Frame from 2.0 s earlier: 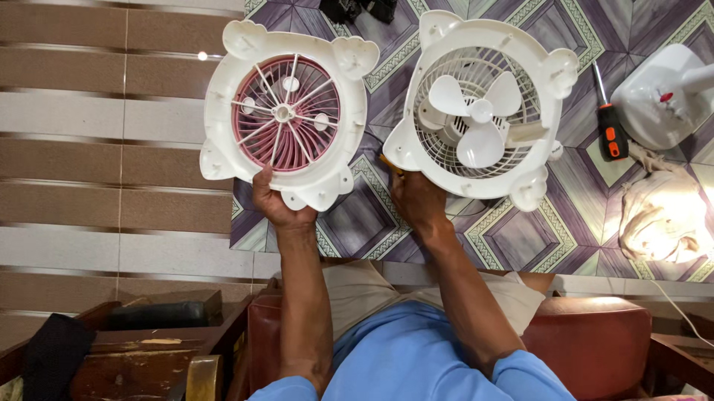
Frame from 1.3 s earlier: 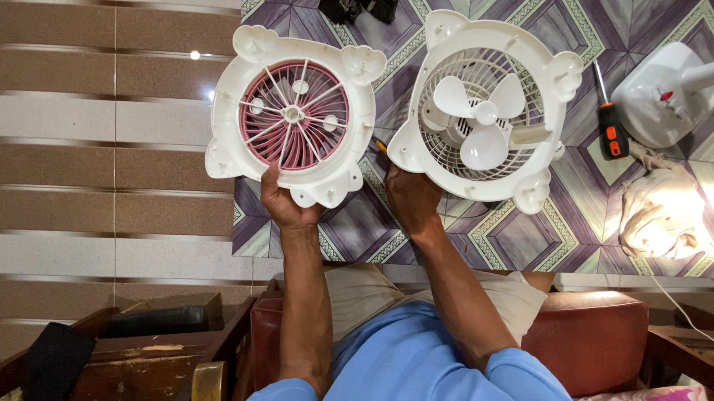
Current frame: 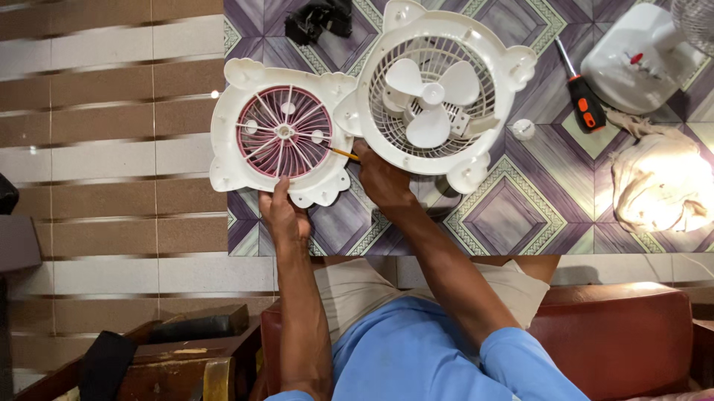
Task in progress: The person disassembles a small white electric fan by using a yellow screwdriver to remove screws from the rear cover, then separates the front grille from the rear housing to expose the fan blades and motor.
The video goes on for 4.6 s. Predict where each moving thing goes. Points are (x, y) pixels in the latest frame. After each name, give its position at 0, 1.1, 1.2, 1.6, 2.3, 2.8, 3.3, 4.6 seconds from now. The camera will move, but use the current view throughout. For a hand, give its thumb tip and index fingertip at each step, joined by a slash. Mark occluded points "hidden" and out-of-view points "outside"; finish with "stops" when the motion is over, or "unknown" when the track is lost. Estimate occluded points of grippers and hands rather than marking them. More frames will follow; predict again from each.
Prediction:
white fan front cover with pink grille: (284, 131) (271, 125) (271, 126) (274, 128) (281, 130) stops
yellow screwdriver: (350, 156) (356, 147) (356, 142) (357, 183) (447, 197) (464, 187) (462, 184) (432, 191)
small metal screw: hidden hidden hidden hidden (393, 204) (427, 201) (432, 197) (397, 178)
left hand: (285, 178)/(277, 167) (282, 176)/(275, 164) (281, 176)/(276, 165) (290, 174)/(293, 173) (380, 213)/(379, 191) (418, 215)/(421, 199) (428, 208)/(429, 188) (401, 183)/(394, 176)
right hand: (368, 156)/(357, 147) (374, 160)/(377, 156) (373, 155)/(377, 152) (364, 177)/(367, 176) (409, 203)/(402, 194) (445, 190)/(430, 197) (445, 183)/(426, 194) (413, 204)/(408, 190)

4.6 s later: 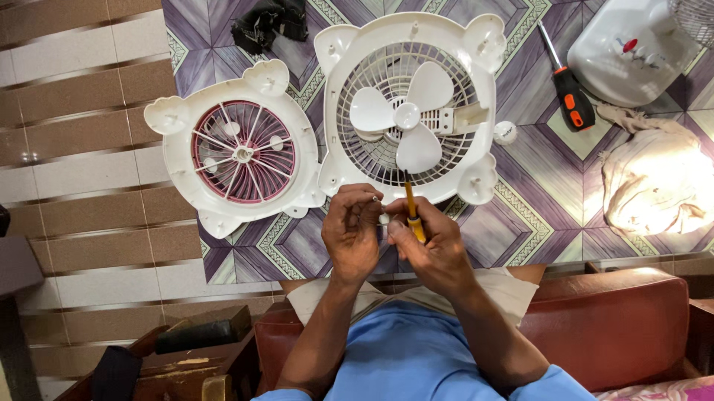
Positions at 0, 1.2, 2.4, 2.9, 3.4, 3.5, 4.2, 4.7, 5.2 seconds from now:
white fan rear housing with blades: (406, 115) (411, 116) (391, 143) (394, 144) (374, 144) (367, 141) (371, 134) stops
yellow screwdriver: (413, 212) (468, 202) (407, 206) (381, 203) (443, 183) (434, 181) (392, 192) (428, 159) (433, 151)
left hand: (378, 203)/(370, 197) (393, 178)/(376, 161) (360, 217)/(365, 220) (361, 214)/(357, 199) (351, 214)/(343, 199) (349, 212)/(343, 198) (354, 210)/(337, 169) (352, 197)/(335, 165) (345, 202)/(332, 164)
right hand: (392, 227)/(386, 211) (431, 207)/(429, 205) (387, 204)/(393, 197) (378, 211)/(380, 195) (420, 182)/(423, 167) (411, 187)/(412, 168) (377, 200)/(381, 193) (404, 167)/(404, 149) (409, 152)/(415, 135)

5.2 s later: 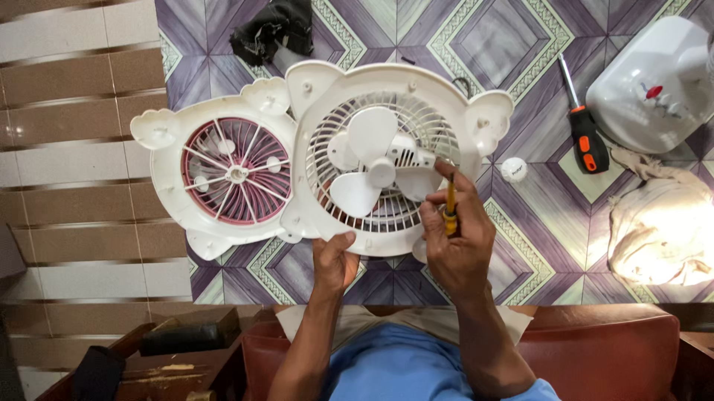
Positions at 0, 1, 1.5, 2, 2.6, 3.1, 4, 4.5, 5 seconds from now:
white fan rear housing with blades: (382, 166) (376, 169) (378, 166) (387, 159) (394, 156) (395, 157) (392, 151) stops
yellow screwdriver: (451, 205) (443, 204) (449, 197) (455, 200) (454, 197) (539, 224) (510, 211) (499, 212) (491, 208)
left hand: (351, 237)/(339, 192) (356, 235)/(344, 195) (355, 230)/(340, 194) (358, 229)/(346, 187) stops
right hand: (425, 203)/(432, 185) (425, 200)/(431, 193) (425, 196)/(432, 190) (428, 195)/(434, 192) (428, 194)/(434, 191) (505, 210)/(507, 210) (481, 206)/(480, 206) (473, 210)/(475, 206) (466, 209)/(471, 207)

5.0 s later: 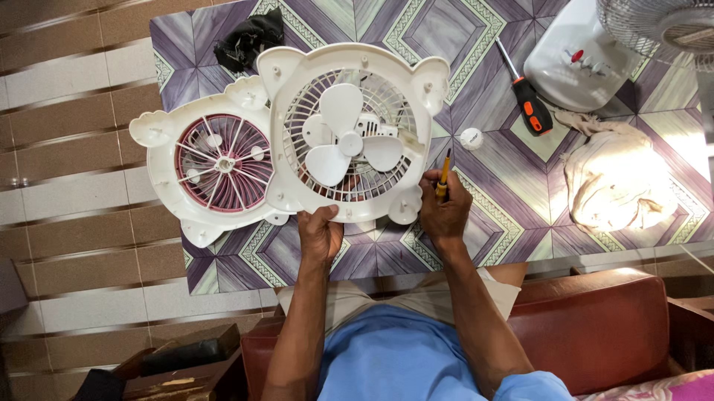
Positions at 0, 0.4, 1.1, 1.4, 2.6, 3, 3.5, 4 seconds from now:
white fan rear housing with blades: (350, 138) (351, 140) (367, 140) (373, 144) (374, 150) (374, 150) (369, 138) (358, 132)
yellow screwdriver: (444, 176) (443, 177) (430, 193) (367, 172) (368, 178) (409, 186) (430, 192) (413, 198)
left hand: (336, 210)/(317, 177) (336, 210)/(316, 179) (345, 210)/(330, 185) (346, 217)/(331, 181) (344, 220)/(334, 181) (343, 221)/(333, 181) (346, 207)/(333, 182) (340, 202)/(324, 171)
right hand: (423, 180)/(427, 178) (421, 179)/(428, 176) (409, 176)/(413, 175) (360, 180)/(362, 145) (354, 180)/(359, 150) (387, 189)/(399, 167) (413, 208)/(423, 178) (399, 206)/(404, 170)

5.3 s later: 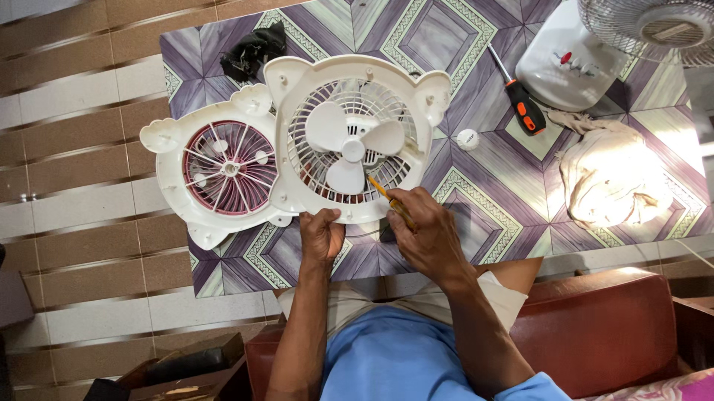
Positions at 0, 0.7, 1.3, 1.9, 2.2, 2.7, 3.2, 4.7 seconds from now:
white fan rear housing with blades: (353, 143) (374, 152) (370, 143) (364, 136) (362, 138) (369, 146) (361, 146) (358, 149)
yellow screwdriver: (389, 198) (392, 208) (375, 204) (359, 204) (361, 206) (394, 200) (411, 182) (386, 182)
left hand: (337, 211)/(326, 182) (346, 217)/(333, 193) (346, 212)/(334, 181) (343, 204)/(335, 178) (343, 203)/(334, 175) (320, 219)/(322, 181) (333, 182)/(312, 144) (329, 204)/(299, 163)
right hand: (389, 212)/(390, 192) (395, 223)/(393, 202) (375, 217)/(376, 198) (359, 216)/(358, 200) (364, 217)/(363, 201) (393, 210)/(392, 194) (413, 194)/(412, 176) (390, 198)/(395, 189)

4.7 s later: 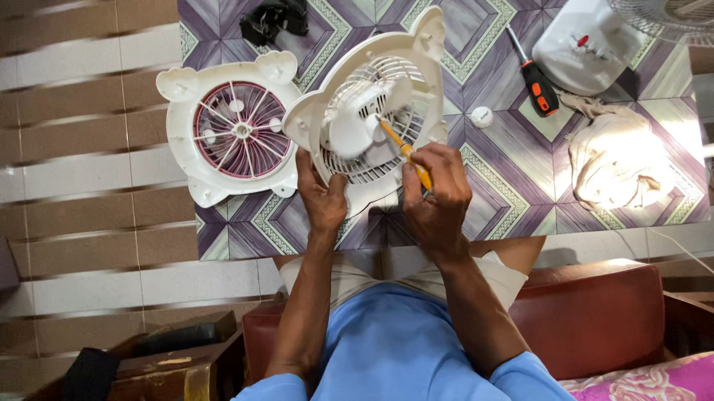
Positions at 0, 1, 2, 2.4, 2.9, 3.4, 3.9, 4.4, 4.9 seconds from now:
white fan rear housing with blades: (373, 123) (378, 127) (375, 134) (376, 135) (379, 140) (378, 138) (380, 141) (377, 138) (374, 139)
yellow screwdriver: (405, 149) (395, 176) (403, 152) (397, 146) (391, 147) (391, 140) (390, 145) (386, 146) (378, 151)
left hand: (340, 177)/(314, 133) (344, 185)/(322, 145) (344, 188)/(319, 146) (345, 190)/(321, 150) (345, 192)/(322, 155) (346, 192)/(321, 154) (346, 196)/(326, 161) stops
right hand: (407, 166)/(413, 157) (399, 177)/(401, 175) (408, 160)/(413, 157) (399, 153)/(405, 150) (391, 152)/(398, 147) (383, 142)/(393, 132) (383, 145)/(399, 150) (375, 155)/(394, 140) (372, 162)/(399, 152)

